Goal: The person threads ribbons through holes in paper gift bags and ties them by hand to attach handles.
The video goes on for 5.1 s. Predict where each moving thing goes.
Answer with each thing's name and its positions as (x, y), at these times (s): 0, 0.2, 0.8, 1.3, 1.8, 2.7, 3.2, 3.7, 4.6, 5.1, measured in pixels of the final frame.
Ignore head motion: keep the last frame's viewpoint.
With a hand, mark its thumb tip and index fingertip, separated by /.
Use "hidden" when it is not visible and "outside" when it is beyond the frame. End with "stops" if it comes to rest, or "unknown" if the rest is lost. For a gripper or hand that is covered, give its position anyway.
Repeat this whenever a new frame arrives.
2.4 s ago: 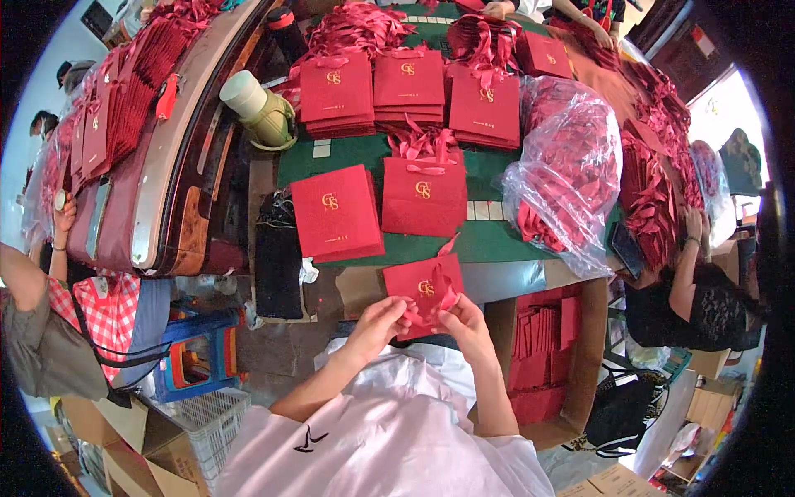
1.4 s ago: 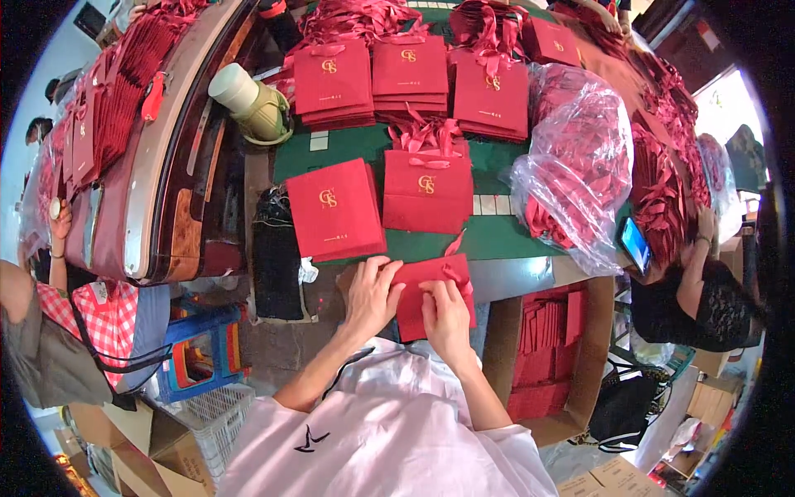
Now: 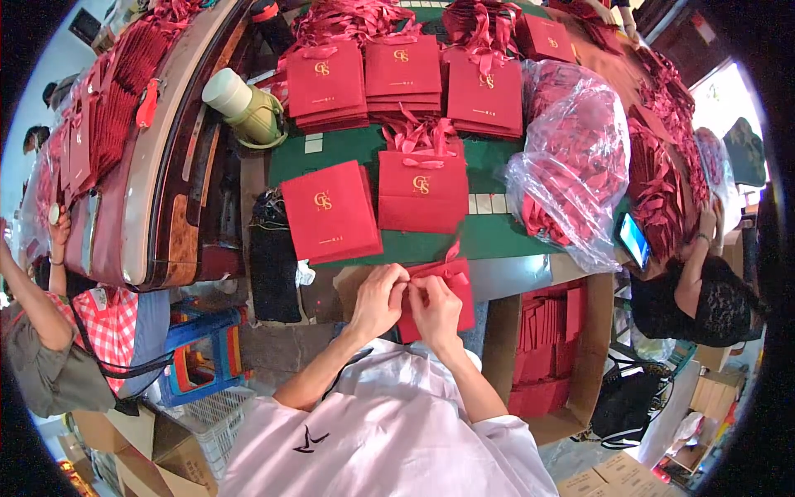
red paper gift bag: (435, 301) (437, 299) (427, 312) (429, 310) (429, 314) (430, 314) (434, 304) (432, 325) (419, 301) (424, 289)
red satin ribbon: (446, 270) (448, 272) (436, 318) (436, 295) (440, 300) (440, 308) (449, 284) (459, 266) (417, 234) (430, 223)
left hand: (403, 284)/(403, 279) (401, 284)/(403, 278) (419, 300)/(416, 297) (423, 295)/(418, 290) (424, 279)/(414, 268) (435, 268)/(431, 267) (437, 298)/(432, 264) (426, 328)/(429, 295) (430, 318)/(427, 309) (449, 300)/(442, 293)
right hand: (413, 286)/(419, 283) (412, 288)/(420, 284) (426, 289)/(433, 286) (428, 259)/(427, 263) (466, 262)/(481, 269) (442, 266)/(441, 262) (463, 257)/(461, 259) (476, 231)/(473, 235) (459, 267)/(463, 256) (527, 232)/(534, 236)

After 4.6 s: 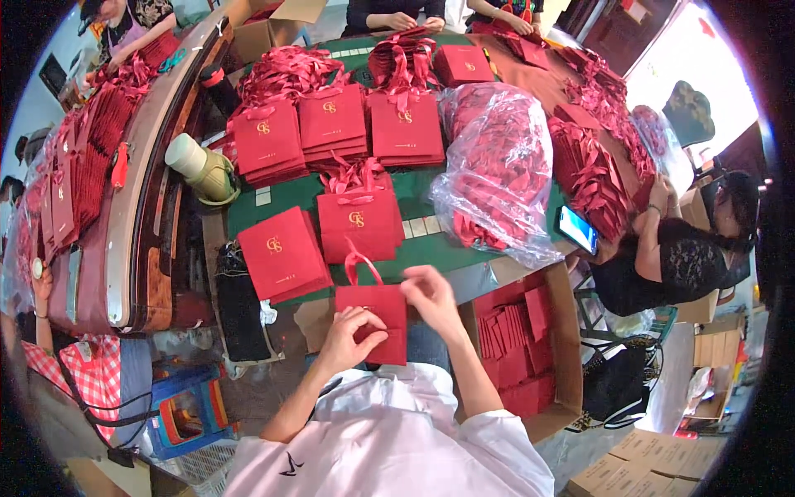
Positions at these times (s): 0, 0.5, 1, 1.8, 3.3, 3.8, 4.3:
red satin ribbon: (359, 263) (372, 253) (369, 254) (368, 253) (370, 256) (367, 258) (368, 263)
red satin ribbon: hidden (469, 232) (438, 264) (397, 305) (387, 340) (384, 306) (382, 305)
left hand: (385, 337)/(380, 330) (402, 319)/(395, 314) (387, 318)/(386, 312) (380, 321)/(380, 316) (382, 300)/(379, 278) (377, 299)/(378, 288) (377, 301)/(380, 293)
right hand: (403, 287)/(405, 276) (465, 244)/(473, 247) (412, 302)/(417, 301) (396, 325)/(403, 322) (398, 294)/(404, 291) (389, 299)/(396, 297) (388, 299)/(395, 298)

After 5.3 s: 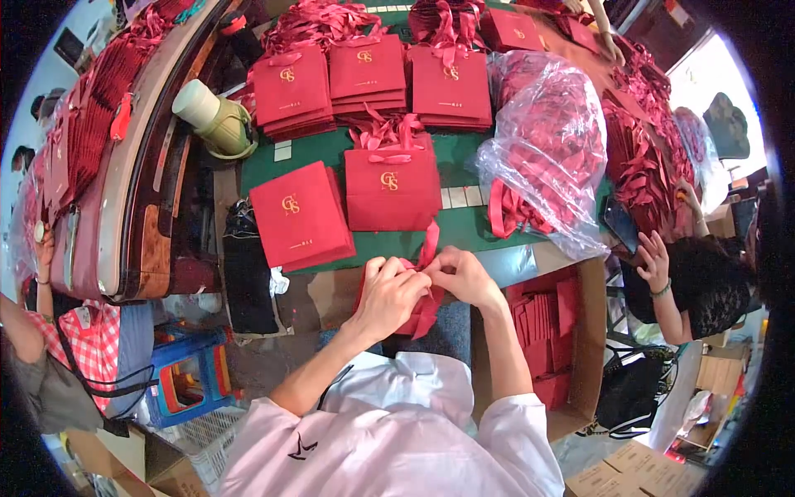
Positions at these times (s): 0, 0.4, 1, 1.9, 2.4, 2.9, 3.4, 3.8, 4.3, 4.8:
red paper gift bag: (401, 302) (409, 304) (408, 295) (412, 297) (407, 298) (407, 298) (411, 299) (415, 300) stops
red satin ribbon: (424, 311) (429, 300) (420, 301) (420, 303) (408, 299) (404, 285) (404, 277) stops
left hand: (427, 293)/(424, 288) (425, 293)/(423, 285) (416, 262)/(411, 251) (382, 306)/(382, 298) (390, 305)/(385, 296) (391, 313)/(386, 295) (380, 282)/(377, 263) (384, 280)/(384, 270) (383, 280)/(383, 276) (386, 283)/(387, 278)
right hand: (429, 276)/(428, 276) (453, 235)/(455, 236) (423, 291)/(431, 291) (447, 279)/(454, 274) (404, 306)/(409, 298) (392, 305)/(394, 302) (397, 282)/(404, 281) (396, 283)/(405, 285) (395, 285)/(405, 289) (397, 286)/(406, 283)

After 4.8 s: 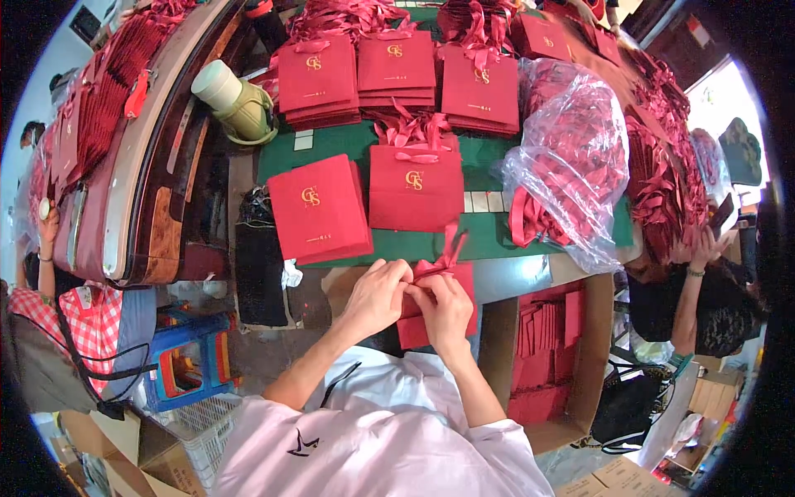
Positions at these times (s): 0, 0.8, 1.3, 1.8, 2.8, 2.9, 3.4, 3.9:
red paper gift bag: (435, 304) (427, 309) (431, 315) (431, 313) (418, 318) (417, 318) (426, 304) (422, 322)
red satin ribbon: (424, 277) (435, 314) (433, 278) (451, 280) (432, 294) (432, 295) (447, 291) (443, 258)
left hand: (402, 284)/(403, 278) (420, 297)/(414, 293) (419, 271)/(410, 263) (421, 271)/(415, 267) (427, 278)/(421, 275) (426, 278)/(420, 275) (415, 284)/(411, 247) (408, 319)/(403, 280)
right hand: (413, 287)/(423, 284) (424, 283)/(428, 281) (430, 256)/(429, 256) (477, 259)/(489, 267) (438, 273)/(432, 265) (436, 273)/(430, 267) (453, 258)/(447, 259) (457, 217)/(454, 219)

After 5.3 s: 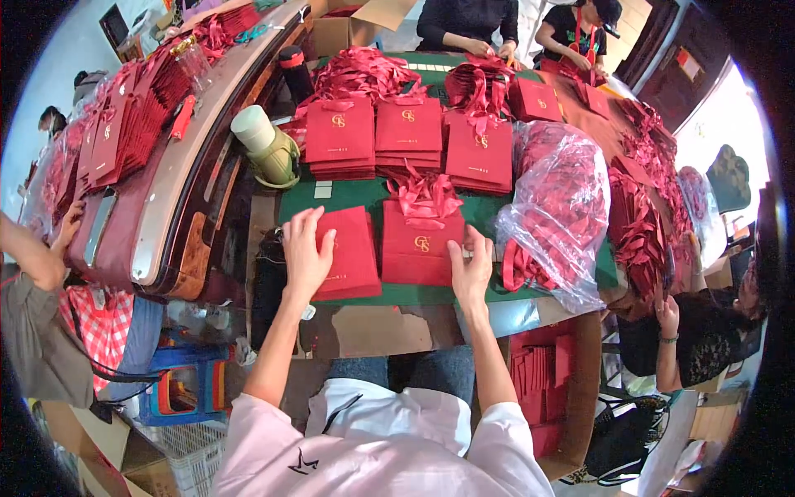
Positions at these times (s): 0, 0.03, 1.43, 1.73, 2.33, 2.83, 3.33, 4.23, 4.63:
red paper gift bag: (339, 251) (339, 251) (405, 327) (399, 329) (402, 328) (404, 328) (405, 331) (402, 339) (405, 340)
red satin ribbon: hidden hidden (463, 296) (435, 309) (420, 346) (422, 352) (427, 348) (417, 368) (413, 338)
left hand: (330, 232)/(322, 210) (330, 230)/(322, 207) (409, 302)/(410, 289) (411, 308)/(414, 314) (400, 313)/(393, 306) (402, 311)/(396, 291) (406, 311)/(402, 296) (417, 319)/(413, 311) (417, 318)/(414, 314)
right hand: (455, 243)/(468, 231) (456, 245)/(469, 233) (450, 317)/(455, 316) (428, 342)/(420, 335) (426, 348)/(430, 347) (457, 320)/(469, 324) (463, 316)/(468, 315) (426, 333)/(429, 330) (425, 327)/(431, 327)

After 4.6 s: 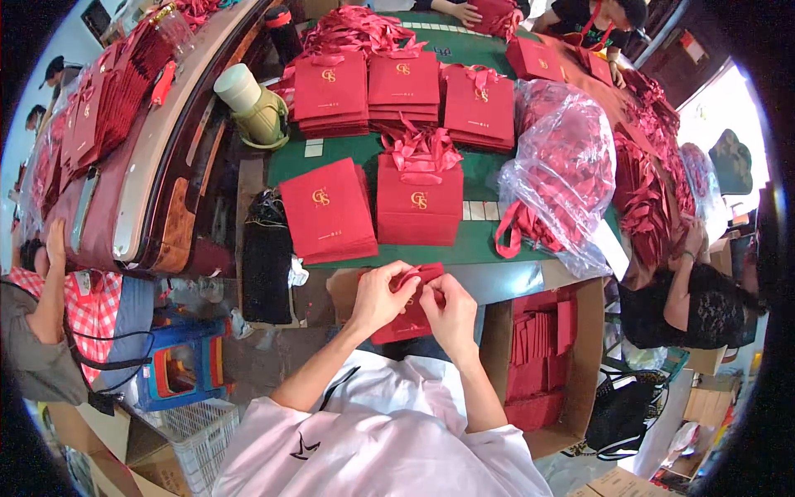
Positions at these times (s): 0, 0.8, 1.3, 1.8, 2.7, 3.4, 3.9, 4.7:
red satin ribbon: (414, 302) (420, 296) (411, 310) (426, 313) (430, 279) (425, 273) (424, 272) (442, 273)
left hand: (418, 281)/(414, 276) (417, 289)/(422, 278) (417, 289)/(410, 274) (425, 303)/(421, 298) (424, 280)/(423, 272) (407, 288)/(412, 270) (413, 310)/(413, 276) (396, 290)/(399, 270)
right hand: (426, 290)/(433, 291) (427, 288)/(434, 292) (432, 287)/(438, 284) (435, 285)/(436, 283) (447, 245)/(455, 247) (418, 283)/(427, 283) (420, 283)/(425, 284) (415, 292)/(421, 288)

